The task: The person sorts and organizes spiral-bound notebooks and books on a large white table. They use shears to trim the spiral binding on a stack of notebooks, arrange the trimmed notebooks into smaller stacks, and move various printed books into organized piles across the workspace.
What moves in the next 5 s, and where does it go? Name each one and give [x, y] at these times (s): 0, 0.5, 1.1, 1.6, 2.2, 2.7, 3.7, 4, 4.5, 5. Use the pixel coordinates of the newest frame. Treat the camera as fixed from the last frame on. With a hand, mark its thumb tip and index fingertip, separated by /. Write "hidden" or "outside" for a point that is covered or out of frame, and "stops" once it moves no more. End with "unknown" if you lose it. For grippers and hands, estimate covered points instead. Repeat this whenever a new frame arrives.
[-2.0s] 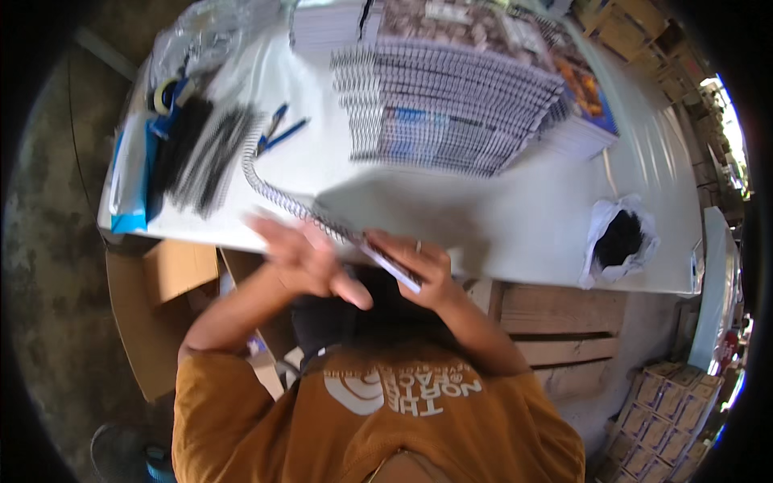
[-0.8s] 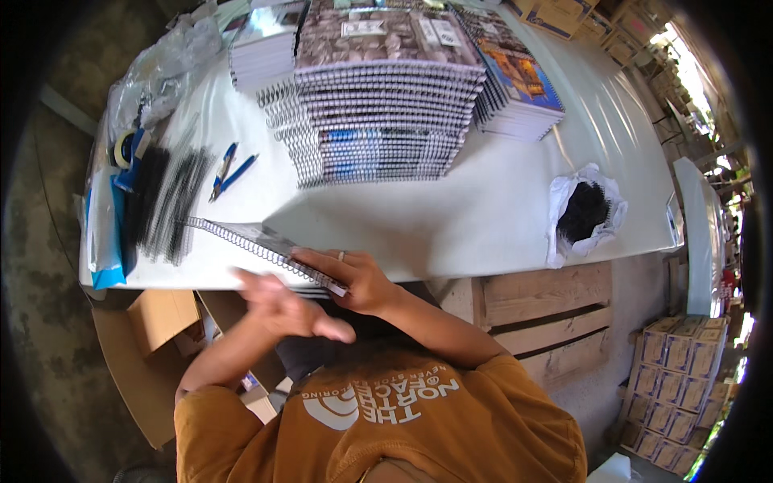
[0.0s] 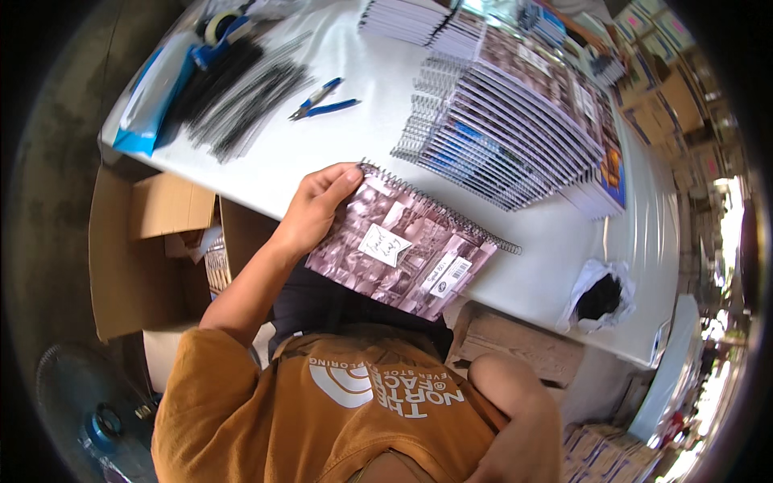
spiral notebook with sepia photo cover: [402, 242] [393, 256] [404, 256] [397, 251] [391, 252] [453, 166] [559, 83] [543, 75] stops
blue-handled cutters: [321, 103] [321, 103] [321, 103] [321, 103] [321, 103] [321, 103] [321, 103] [321, 103] [325, 97] [272, 80]
pile of long black spiral coils: [242, 97] [242, 97] [242, 97] [242, 97] [242, 97] [242, 97] [242, 97] [242, 97] [242, 97] [225, 92]
left hand: [357, 171]/[372, 183] [369, 190]/[384, 196] [379, 206]/[395, 207] [386, 212]/[394, 201] [378, 224]/[389, 217] [411, 77]/[406, 63] [537, 118]/[543, 98] [452, 37]/[439, 43] [346, 120]/[330, 97] [268, 94]/[255, 82]
right hand: outside outside [448, 371]/[435, 362] [401, 231]/[416, 215] [397, 233]/[410, 226] [524, 222]/[535, 202] [605, 141]/[609, 133] [594, 129]/[598, 128] [565, 206]/[555, 186] [553, 237]/[553, 227]

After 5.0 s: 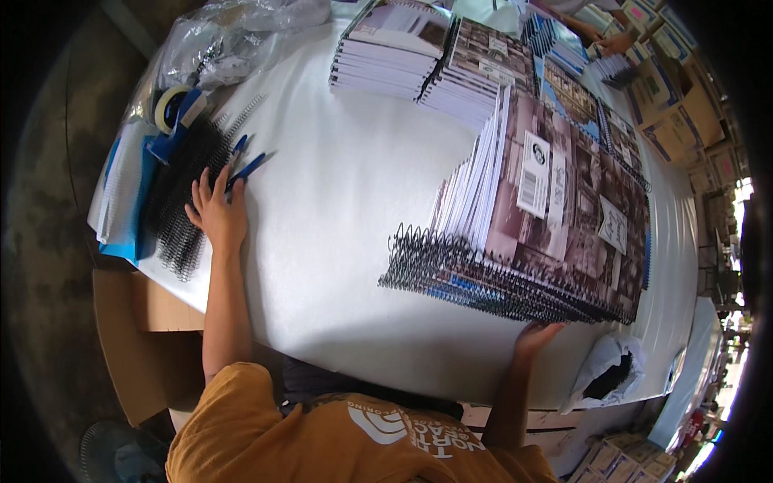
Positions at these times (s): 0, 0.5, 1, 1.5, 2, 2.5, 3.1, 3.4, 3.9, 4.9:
spiral notebook with sepia photo cover: [574, 205] [574, 205] [574, 205] [574, 205] [574, 205] [574, 205] [571, 186] [579, 205] [531, 280] [539, 295]
tall stack of spiral notebooks: [525, 254] [525, 254] [525, 254] [525, 254] [525, 254] [525, 254] [515, 239] [509, 257] [468, 315] [474, 317]
blue-handled cutters: [243, 163] [242, 162] [240, 161] [240, 161] [240, 161] [240, 161] [240, 161] [240, 161] [240, 161] [271, 189]
crumpled clear plastic bag: [236, 42] [236, 42] [222, 30] [202, 27] [200, 42] [201, 54] stops
pile of long black spiral coils: [191, 193] [176, 263] stops
left hand: [241, 183]/[225, 168] [273, 127]/[275, 99] [236, 87]/[242, 38] [154, 63]/[163, 39] [171, 84]/[169, 89] [310, 178]/[316, 162] [418, 279]/[421, 252] [408, 289]/[415, 265] [356, 303]/[368, 268] [277, 205]/[264, 190]
right hand: [565, 321]/[566, 301] [393, 386]/[396, 372] [241, 210]/[244, 201] [241, 212]/[242, 205] [238, 213]/[240, 208] [253, 258]/[252, 247] [507, 302]/[527, 282] [501, 316]/[518, 298] [466, 366]/[478, 362] [469, 360]/[519, 348]

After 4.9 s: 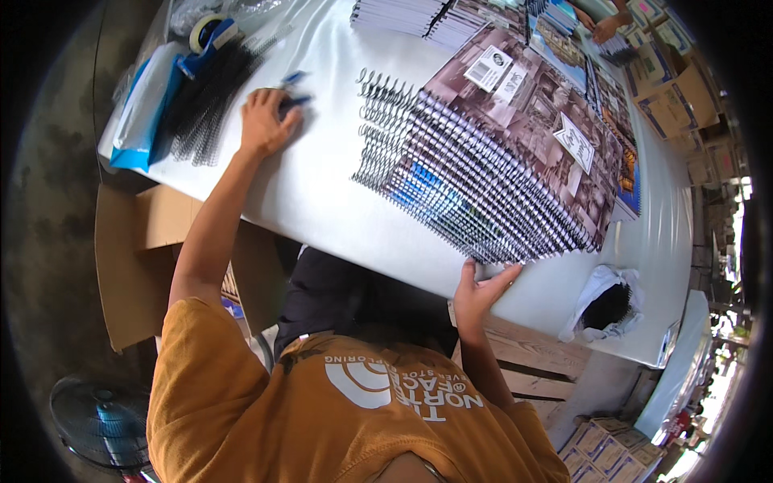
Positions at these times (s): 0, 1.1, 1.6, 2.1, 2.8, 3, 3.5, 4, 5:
blue-handled cutters: [291, 95] [367, 240] [378, 229] [382, 230] [378, 224] [388, 226] [391, 220] [386, 219] [399, 213]
handful of black coil offcuts: hidden hidden hidden hidden hidden hidden [395, 137] [399, 134] [395, 120]
left hand: [294, 112]/[283, 101] [360, 225]/[391, 227] [371, 212]/[401, 228] [374, 202]/[407, 227] [369, 199]/[400, 223] [377, 199]/[408, 226] [382, 188]/[413, 218] [380, 190]/[408, 221] [385, 181]/[427, 212]
right hand: [470, 261]/[519, 252] [384, 182]/[381, 166] [372, 175]/[373, 161] [370, 159]/[370, 159] [375, 158]/[370, 158] [379, 159]/[377, 157] [390, 154]/[399, 144] [385, 149]/[394, 144] [382, 142]/[397, 129]

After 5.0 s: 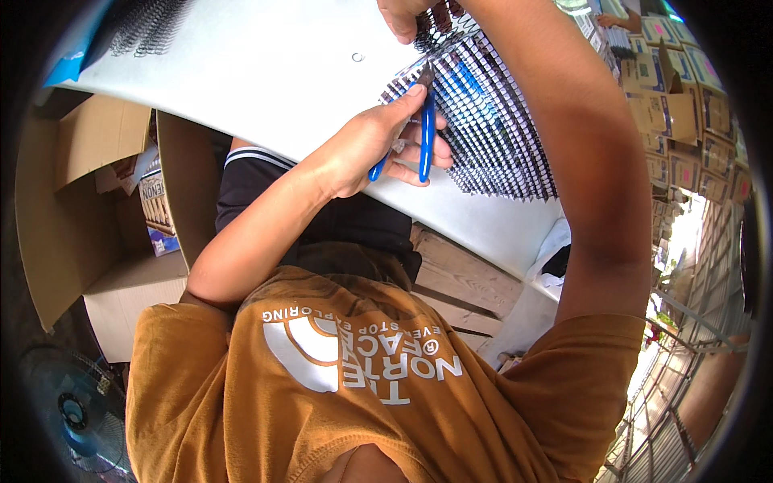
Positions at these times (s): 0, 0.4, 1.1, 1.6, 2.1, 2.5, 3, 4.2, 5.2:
blue-handled cutters: [417, 124] [416, 124] [434, 109] [436, 109] [443, 107] [453, 106] [447, 98] [454, 83] [478, 75]
handful of black coil offcuts: [435, 24] [444, 25] [440, 19] [438, 21] [458, 12] [463, 14] [451, 18] outside outside
left hand: [413, 84]/[444, 130] [413, 84]/[439, 129] [434, 63]/[457, 113] [434, 64]/[459, 116] [434, 61]/[469, 119] [453, 57]/[482, 113] [439, 53]/[463, 107] [447, 25]/[493, 93] [477, 21]/[506, 88]
right hand: [414, 42]/[429, 35] [420, 40]/[435, 33] [427, 34]/[435, 25] [433, 28]/[442, 16] [437, 23]/[448, 6] [443, 18]/outside [431, 8]/outside outside outside

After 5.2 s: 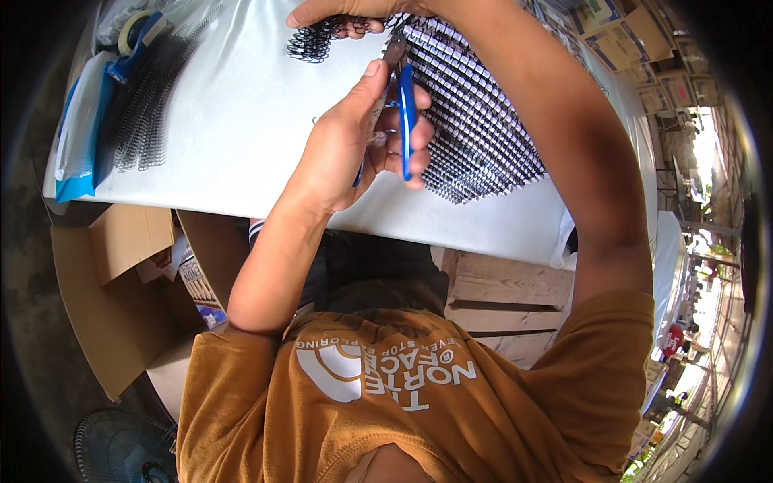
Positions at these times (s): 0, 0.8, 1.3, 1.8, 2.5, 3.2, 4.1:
blue-handled cutters: [399, 106] [423, 106] [305, 161] [291, 159] [288, 157] [288, 162] [420, 109]
white bag of black coil scraps: [568, 240] [568, 240] [568, 240] [568, 240] [596, 229] [596, 195] [596, 195]
handful of black coil offcuts: [313, 41] [304, 5] [564, 154] [623, 234] hidden hidden hidden
left hand: [374, 61]/[432, 104] [392, 49]/[457, 103] [287, 139]/[319, 143] [273, 141]/[305, 141] [273, 139]/[304, 139] [277, 145]/[309, 141] [380, 62]/[469, 101]
right hand: [304, 19]/[335, 31] outside/[325, 2] unknown

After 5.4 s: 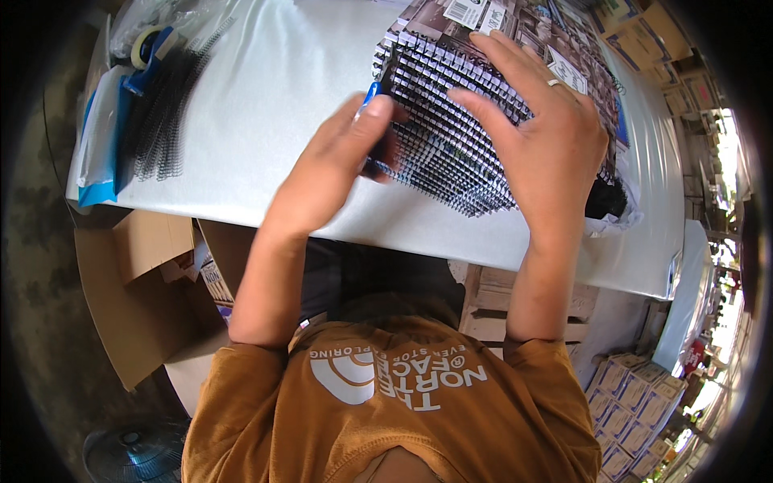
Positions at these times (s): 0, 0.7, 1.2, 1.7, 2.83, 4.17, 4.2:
blue-handled cutters: [378, 103] [358, 128] [369, 103] [370, 112] [358, 161] [363, 168] [360, 168]
left hand: [369, 91]/[401, 118] [329, 83]/[408, 123] [365, 105]/[368, 122] [359, 108]/[390, 141] [330, 120]/[404, 149] [340, 130]/[402, 158] [338, 129]/[401, 158]
right hand: [471, 83]/[481, 43] [464, 95]/[481, 43] [461, 113]/[483, 42] [476, 121]/[490, 47] [472, 135]/[474, 40] stops

